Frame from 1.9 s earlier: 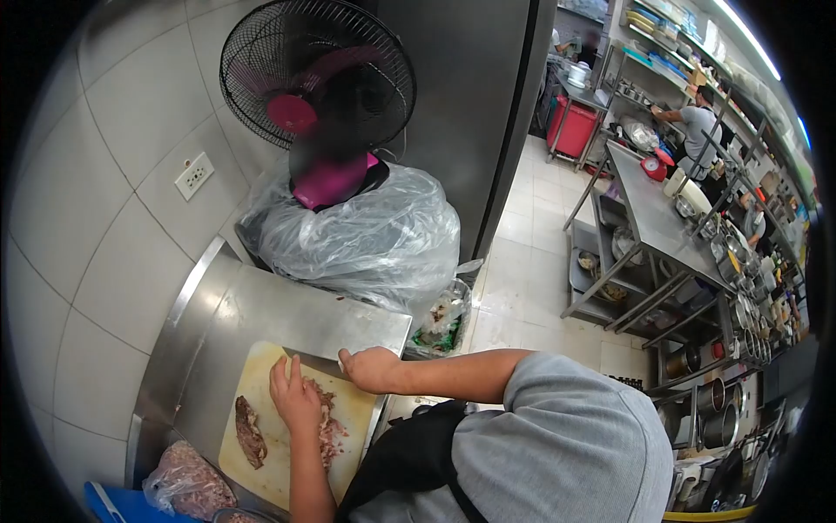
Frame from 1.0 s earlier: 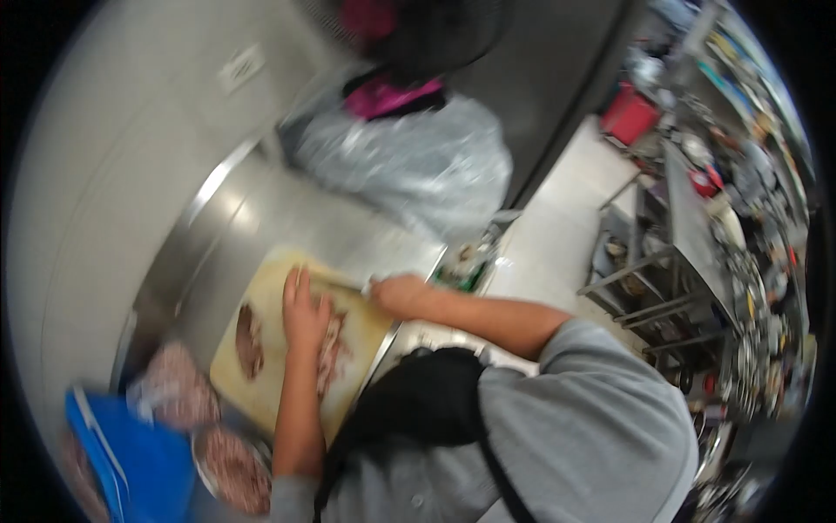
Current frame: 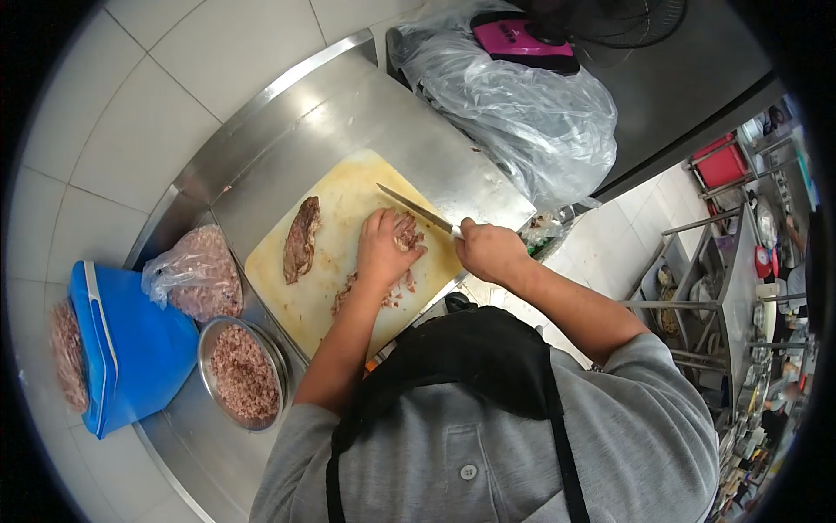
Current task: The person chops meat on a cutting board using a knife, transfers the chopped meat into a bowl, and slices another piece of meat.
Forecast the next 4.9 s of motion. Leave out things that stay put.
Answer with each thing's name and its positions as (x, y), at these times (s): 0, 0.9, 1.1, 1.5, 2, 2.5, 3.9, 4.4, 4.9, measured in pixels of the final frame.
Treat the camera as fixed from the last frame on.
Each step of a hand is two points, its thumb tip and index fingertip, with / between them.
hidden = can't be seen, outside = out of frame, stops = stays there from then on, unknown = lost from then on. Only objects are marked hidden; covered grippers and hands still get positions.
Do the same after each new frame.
large kitchen knife: (431, 217) (414, 218) (430, 228) (419, 223) (431, 207) (430, 228) (416, 231) (420, 242) (397, 240)
left hand: (416, 239)/(395, 210) (398, 227)/(396, 225) (395, 226)/(393, 224) (404, 232)/(399, 227) (376, 209)/(368, 211) (405, 234)/(401, 230) (397, 239)/(394, 233) (392, 243)/(387, 237) (387, 247)/(381, 244)
right hand: (463, 240)/(473, 238) (458, 240)/(457, 234) (476, 250)/(475, 244) (461, 242)/(458, 237) (465, 230)/(472, 223) (479, 249)/(478, 243) (461, 248)/(459, 245) (466, 262)/(466, 258) (441, 265)/(440, 260)

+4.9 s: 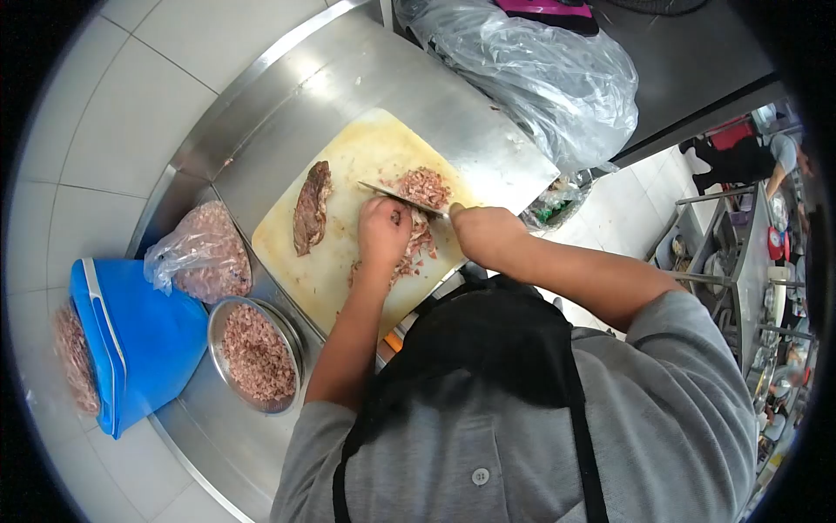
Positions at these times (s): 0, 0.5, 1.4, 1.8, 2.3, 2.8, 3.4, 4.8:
large kitchen knife: (418, 204) (415, 204) (428, 223) (428, 227) (407, 225) (428, 223) (420, 215) (394, 225)
left hand: (405, 211)/(399, 209) (404, 218)/(400, 213) (397, 221)/(392, 217) (393, 224)/(390, 221) (393, 227)/(392, 223) (412, 242)/(391, 220) (396, 238)/(379, 218) (377, 231)/(376, 225)
right hand: (467, 230)/(465, 225) (464, 225)/(462, 215) (471, 242)/(468, 235) (472, 249)/(470, 242) (458, 250)/(455, 241) (458, 241)/(468, 232) (477, 237)/(471, 230) (443, 245)/(438, 240)

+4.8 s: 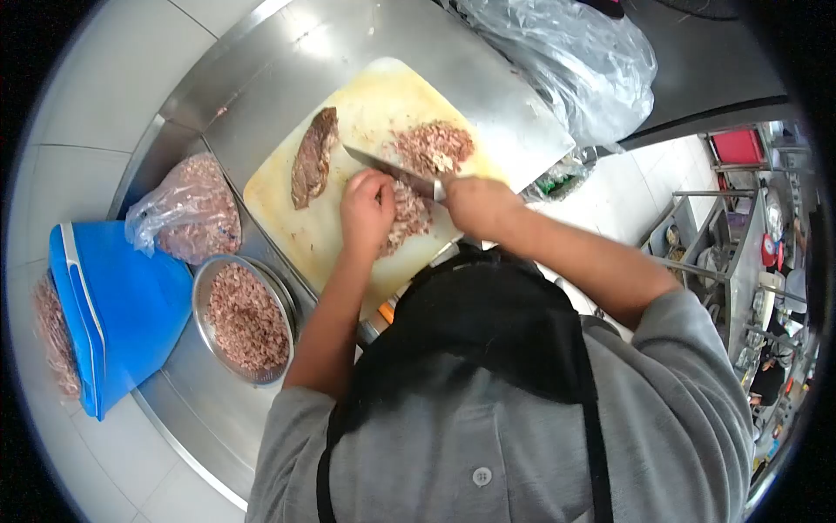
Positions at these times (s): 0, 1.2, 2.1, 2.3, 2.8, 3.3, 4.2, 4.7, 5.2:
large kitchen knife: (408, 178) (430, 174) (423, 187) (401, 180) (406, 176) (401, 180) (393, 191) (416, 205) (399, 208)
pile of chopped meat: (417, 182) (416, 171) (415, 175) (414, 175) (422, 161) (417, 169) stops
left hand: (387, 184)/(385, 178) (414, 206)/(370, 174) (383, 192)/(382, 187) (386, 196)/(384, 192) (407, 199)/(408, 193) (395, 199)/(384, 193) (383, 199)/(378, 196) (387, 210)/(379, 203) (396, 225)/(387, 215)
right hand: (460, 202)/(454, 197) (471, 200)/(474, 188) (485, 208)/(482, 200) (459, 201)/(453, 196) (456, 193)/(456, 182) (463, 198)/(456, 189) (454, 211)/(447, 200) (484, 231)/(474, 216) (458, 233)/(454, 224)

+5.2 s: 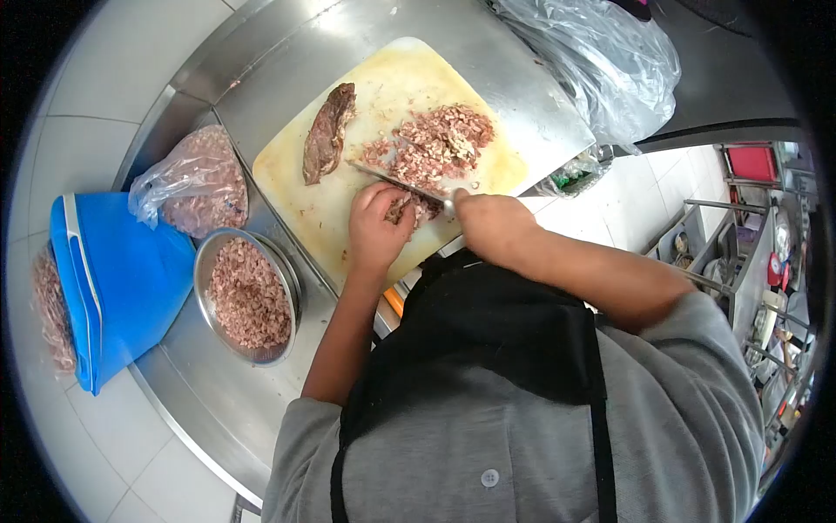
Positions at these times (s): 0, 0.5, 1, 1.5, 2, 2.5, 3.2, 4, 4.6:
large kitchen knife: (414, 190) (413, 187) (437, 165) (423, 164) (422, 175) (417, 183) (432, 198) (443, 175) (416, 174)
left hand: (409, 207)/(401, 196) (416, 216)/(403, 198) (431, 190)/(408, 165) (429, 194)/(423, 187) (416, 190)/(408, 182) (403, 198)/(400, 190) (394, 198)/(391, 193) (419, 204)/(410, 186) (412, 196)/(405, 187)
right hand: (473, 220)/(470, 210) (473, 214)/(465, 203) (490, 193)/(487, 177) (473, 188)/(476, 179) (491, 200)/(484, 187) (484, 215)/(477, 202) (485, 220)/(485, 209) (489, 195)/(488, 182) (480, 189)/(472, 178)

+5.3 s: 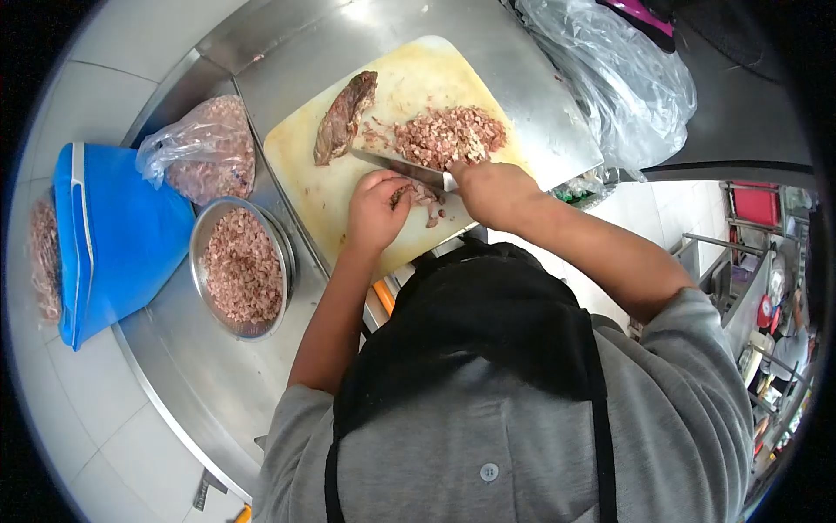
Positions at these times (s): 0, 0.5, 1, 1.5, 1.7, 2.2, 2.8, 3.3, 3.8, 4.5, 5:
large kitchen knife: (413, 170) (431, 188) (409, 191) (448, 171) (446, 168) (441, 183) (434, 193) (416, 191) (415, 206) (484, 156) (560, 199)
left hand: (407, 193)/(405, 184) (398, 195)/(398, 188) (400, 202)/(401, 195) (412, 210)/(359, 185) (453, 188)/(401, 153) (425, 195)/(423, 184) (413, 204)/(412, 196) (405, 206)/(405, 199) (370, 209)/(374, 201) (381, 140)/(388, 117) (432, 169)/(388, 144)
right hand: (470, 193)/(466, 181) (490, 215)/(486, 204) (458, 220)/(460, 210) (485, 194)/(490, 178) (487, 193)/(488, 176) (492, 209)/(487, 197) (490, 219)/(483, 208) (465, 209)/(469, 201) (472, 226)/(470, 214) (524, 199)/(538, 193) (582, 222)/(586, 226)

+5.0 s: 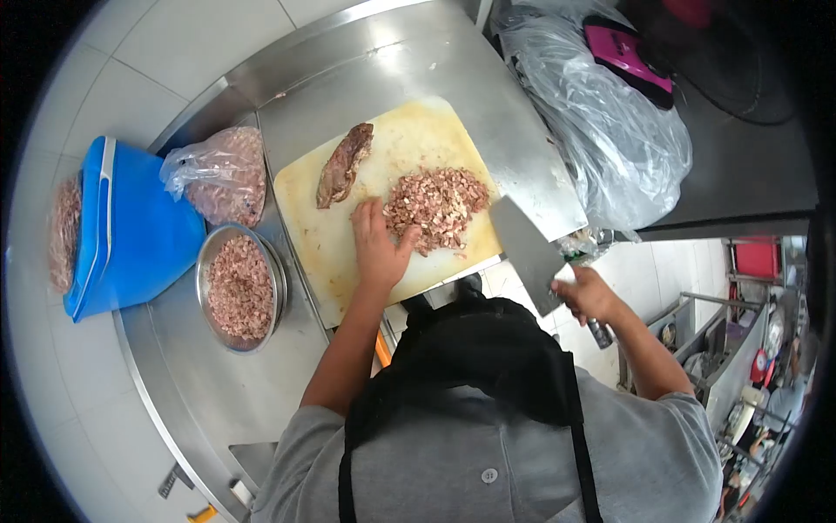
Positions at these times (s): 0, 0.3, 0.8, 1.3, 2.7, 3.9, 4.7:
large kitchen knife: (534, 261) (490, 258) (440, 261) (276, 319) (442, 222) (499, 207) (355, 265)
pile of chopped meat: (435, 207) (443, 198) (408, 207) (339, 249) (417, 191) (235, 286) (235, 286)
left hand: (415, 226)/(379, 199) (466, 226)/(418, 194) (414, 221)/(376, 205) (216, 283)/(183, 289) (438, 197)/(423, 178) (297, 268)/(289, 249) (349, 248)/(322, 235)
right hand: (552, 284)/(558, 288) (502, 273)/(505, 275) (444, 278)/(451, 270) (291, 335)/(305, 318) (446, 248)/(454, 254) (497, 235)/(500, 242) (373, 293)/(385, 295)

